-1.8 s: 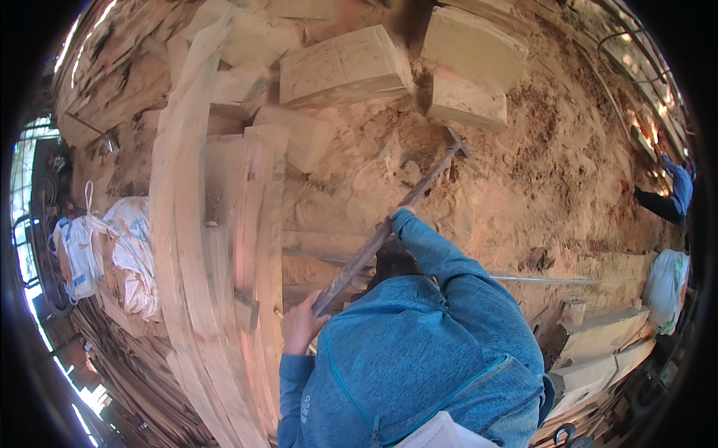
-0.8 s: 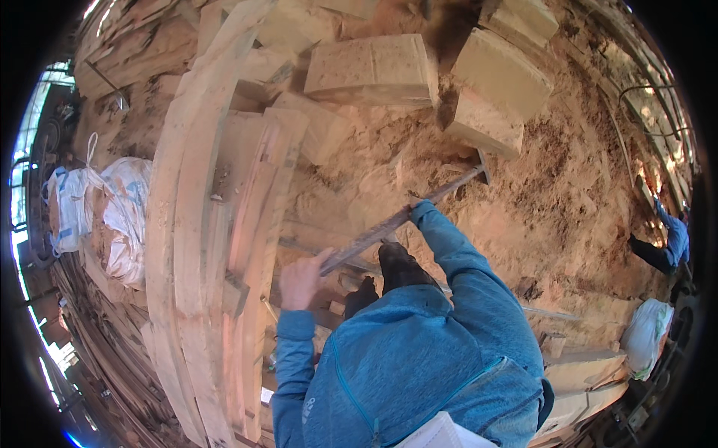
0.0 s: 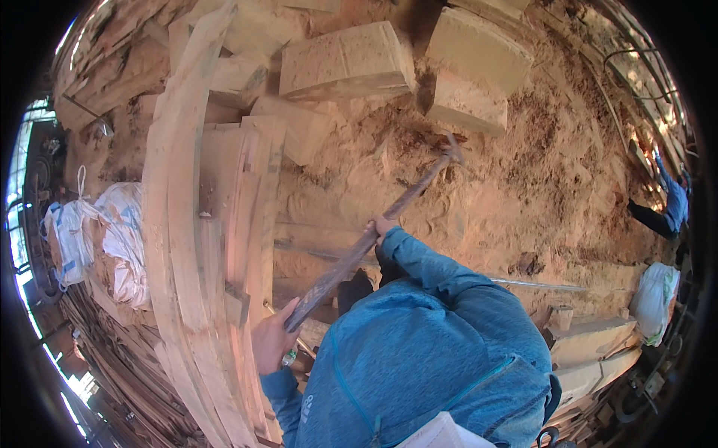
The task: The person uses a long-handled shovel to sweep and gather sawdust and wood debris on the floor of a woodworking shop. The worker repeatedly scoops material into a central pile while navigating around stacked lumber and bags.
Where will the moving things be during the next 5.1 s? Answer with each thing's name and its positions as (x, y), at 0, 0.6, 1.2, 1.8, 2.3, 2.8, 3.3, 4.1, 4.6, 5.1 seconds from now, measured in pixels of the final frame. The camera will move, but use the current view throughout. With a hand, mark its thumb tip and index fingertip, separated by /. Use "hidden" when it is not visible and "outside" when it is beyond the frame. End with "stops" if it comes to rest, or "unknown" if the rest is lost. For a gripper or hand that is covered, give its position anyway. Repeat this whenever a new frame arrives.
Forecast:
long-handled shovel: (390, 214) (387, 213) (378, 240) (358, 262) (347, 314) (344, 319) (366, 317) (367, 315) (367, 318) (368, 303)
left hand: (298, 325)/(297, 300) (277, 320)/(283, 291) (275, 355)/(262, 335) (268, 366)/(256, 353) (267, 400)/(265, 392) (293, 407)/(282, 395) (329, 419)/(319, 408) (330, 417)/(320, 406) (331, 422)/(322, 411) (330, 404)/(322, 392)
right hand: (376, 214)/(371, 220) (368, 215)/(364, 217) (356, 237)/(354, 242) (343, 244)/(346, 249) (339, 290)/(336, 301) (345, 301)/(336, 314) (364, 317)/(360, 330) (366, 314)/(363, 326) (368, 315)/(366, 324) (369, 298)/(368, 307)

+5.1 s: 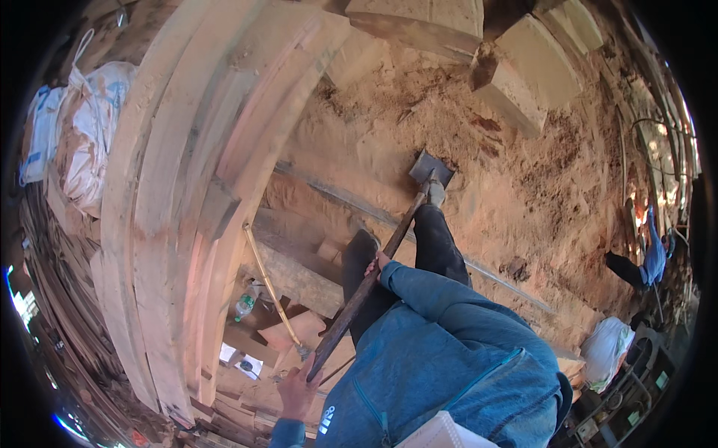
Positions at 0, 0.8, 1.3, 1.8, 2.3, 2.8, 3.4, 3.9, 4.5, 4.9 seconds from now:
long-handled shovel: (390, 249) (403, 224) (406, 223) (408, 218) (417, 213) (415, 225) (420, 222) (451, 224) (434, 235) (368, 265)
left hand: (323, 374)/(313, 357) (337, 343)/(329, 326) (344, 339)/(334, 324) (351, 325)/(341, 310) (352, 349)/(347, 339) (345, 354)/(339, 346) (352, 359)/(345, 352) (359, 363)/(353, 354) (307, 356)/(300, 350) (272, 392)/(266, 391)
right hand: (377, 249)/(374, 258) (391, 228)/(385, 239) (392, 227)/(387, 237) (398, 219)/(395, 229) (409, 214)/(408, 221) (406, 221)/(407, 228) (419, 203)/(420, 211) (454, 198)/(456, 206) (461, 177)/(466, 186) (392, 179)/(398, 188)

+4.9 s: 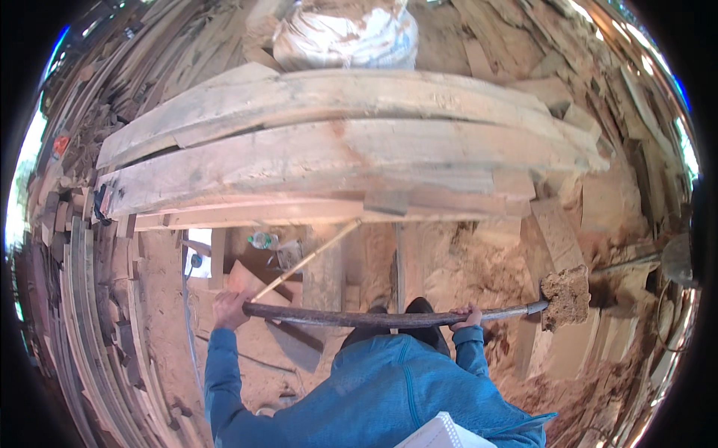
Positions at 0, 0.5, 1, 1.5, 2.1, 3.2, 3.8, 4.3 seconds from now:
long-handled shovel: (432, 320) (420, 191) (365, 60) (402, 96) (452, 299) (493, 367) (521, 359) (528, 330)
left hand: (247, 303)/(249, 298) (248, 302)/(244, 300) (345, 192)/(338, 188) (326, 256)/(319, 251) (285, 310)/(284, 306) (414, 288)/(424, 286) (451, 332)/(462, 326) (510, 330)/(535, 329)
right hand: (471, 302)/(470, 309) (444, 163)/(445, 170) (366, 42)/(368, 45) (397, 80)/(401, 90) (470, 280)/(470, 288) (498, 366)/(496, 370) (515, 347)/(515, 353) (508, 312)/(507, 317)

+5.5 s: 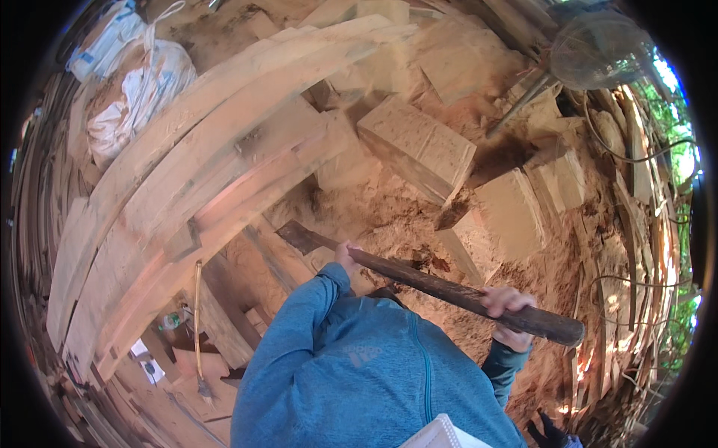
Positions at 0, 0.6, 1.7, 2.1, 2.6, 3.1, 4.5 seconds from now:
long-handled shovel: (376, 263) (358, 237) (445, 273) (416, 258) (445, 274) (421, 251) (441, 281)
left hand: (347, 238)/(348, 245) (325, 220)/(338, 220) (428, 256)/(434, 271) (411, 251)/(409, 256) (443, 275)/(440, 280) (417, 247)/(415, 251) (441, 277)/(439, 281)
right hand: (504, 331)/(508, 312) (478, 321)/(488, 322) (529, 370)/(539, 378) (501, 351)/(506, 350) (532, 381)/(537, 384) (487, 356)/(495, 357) (526, 393)/(537, 400)

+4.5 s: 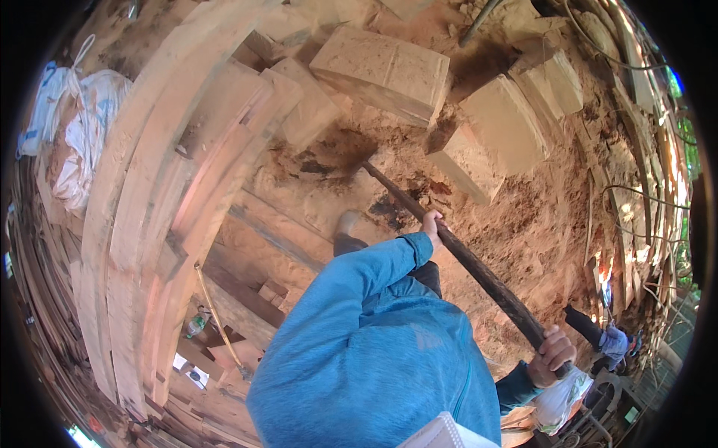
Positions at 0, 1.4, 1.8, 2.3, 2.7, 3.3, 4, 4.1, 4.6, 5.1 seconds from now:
long-handled shovel: (435, 226) (396, 240) (317, 221) (368, 239) (419, 247) (368, 236) (447, 266) (460, 266) (450, 260) (470, 258)
left hand: (438, 213)/(437, 218) (399, 210)/(398, 215) (312, 187)/(311, 189) (370, 215)/(371, 217) (420, 217)/(420, 221) (355, 207)/(356, 210) (423, 239)/(423, 241) (433, 236)/(433, 239) (429, 229)/(428, 234) (449, 228)/(449, 233)
right hand: (541, 360)/(553, 365) (537, 354)/(544, 352) (409, 294)/(422, 298) (496, 323)/(511, 318) (548, 352)/(564, 349) (485, 307)/(500, 305) (557, 318)/(568, 316) (568, 317)/(579, 315) (581, 301)/(590, 300) (590, 310)/(601, 307)

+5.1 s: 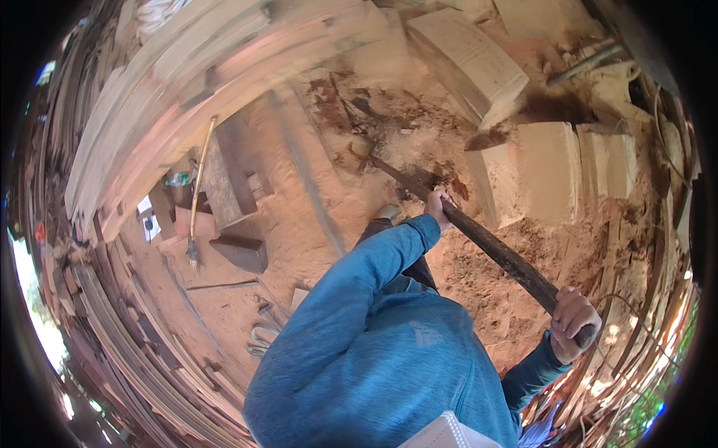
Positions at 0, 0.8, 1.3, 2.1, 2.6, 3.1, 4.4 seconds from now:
long-handled shovel: (449, 209) (446, 209) (462, 244) (460, 238) (440, 252) (390, 276) (290, 241)
left hand: (446, 194)/(443, 199) (443, 189)/(441, 191) (455, 212)/(451, 217) (459, 201)/(456, 208) (442, 218)/(442, 222) (389, 228)/(393, 235) (273, 265)/(286, 283)
right hand: (556, 329)/(570, 334) (525, 313)/(539, 320) (569, 367)/(572, 367) (558, 366)/(566, 361) (527, 398)/(525, 386) (401, 419)/(394, 391) (309, 216)/(292, 217)

